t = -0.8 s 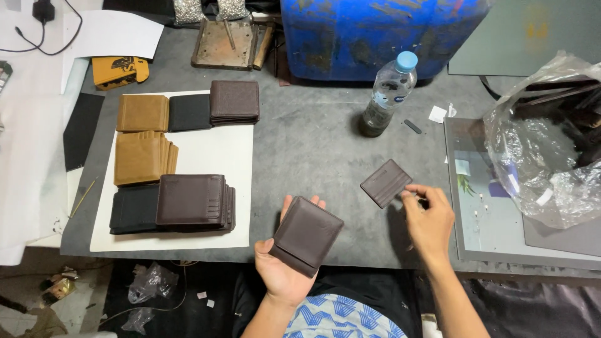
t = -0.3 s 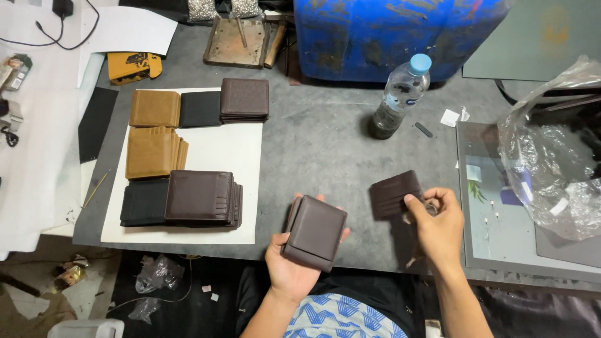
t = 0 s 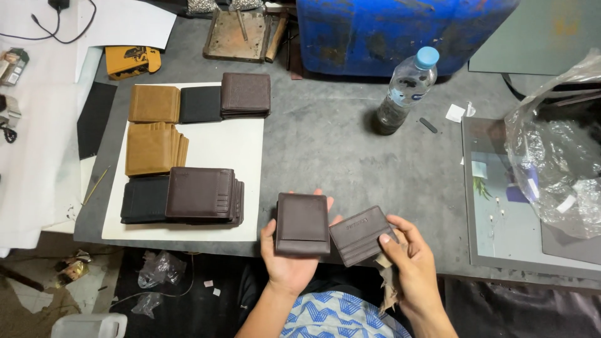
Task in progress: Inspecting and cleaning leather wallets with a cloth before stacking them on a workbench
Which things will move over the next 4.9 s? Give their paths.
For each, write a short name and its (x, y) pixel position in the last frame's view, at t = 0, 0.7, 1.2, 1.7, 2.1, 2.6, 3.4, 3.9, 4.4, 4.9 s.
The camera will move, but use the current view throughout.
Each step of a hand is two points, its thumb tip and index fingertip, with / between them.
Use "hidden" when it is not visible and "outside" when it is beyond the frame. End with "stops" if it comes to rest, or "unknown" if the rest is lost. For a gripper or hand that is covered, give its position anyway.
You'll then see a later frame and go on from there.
dark brown leather wallet: (302, 225) (309, 239) (306, 237) (309, 241) (314, 247) (315, 242) (317, 235) (310, 231) (314, 238) (299, 228)
dark brown leather card holder: (362, 236) (375, 267) (332, 246) (324, 245) (324, 251) (332, 235) (335, 239) (313, 283) (326, 252) (310, 235)
small beige cloth: (388, 280) (390, 310) (360, 280) (360, 252) (337, 214) (322, 212) (321, 258) (315, 243) (331, 219) (341, 270)
left hand: (274, 220)/(296, 195) (295, 242)/(300, 202) (309, 250)/(307, 212) (309, 243)/(315, 214) (307, 241)/(315, 215) (301, 235)/(314, 211) (295, 216)/(321, 206) (301, 222)/(309, 209) (322, 234)/(321, 209) (298, 217)/(291, 200)
right hand: (384, 238)/(387, 218) (388, 239)/(379, 232) (352, 243)/(357, 242) (348, 242)/(342, 234) (355, 232)/(346, 213) (315, 293)/(303, 236) (336, 273)/(325, 265) (315, 289)/(310, 253) (338, 227)/(336, 212) (318, 270)/(325, 238)

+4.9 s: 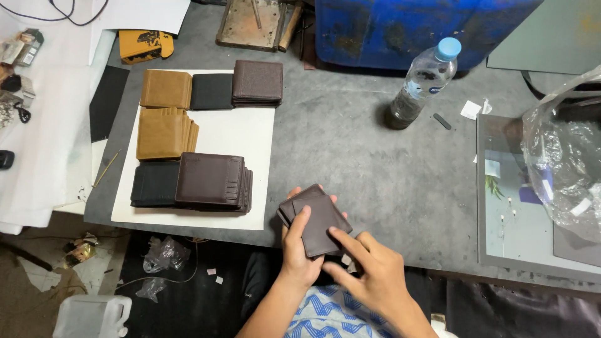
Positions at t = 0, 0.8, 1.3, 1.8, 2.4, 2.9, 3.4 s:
dark brown leather wallet: (308, 220) (298, 215) (299, 210) (305, 219) (315, 223) stops
dark brown leather card holder: (319, 226) (351, 230) (332, 246) (328, 250) (324, 250) (323, 253) (335, 253)
left hand: (308, 208)/(300, 191) (265, 215)/(286, 191) (263, 211)/(289, 190) (268, 209)/(294, 195) (279, 204)/(304, 195) (282, 211)/(306, 199) (289, 224)/(292, 196)
right hand: (326, 262)/(335, 230) (370, 246)/(369, 257) (338, 266)/(347, 282) (335, 267)/(349, 294) (333, 260)/(337, 269) (335, 253)/(337, 269) (344, 240)/(331, 228)

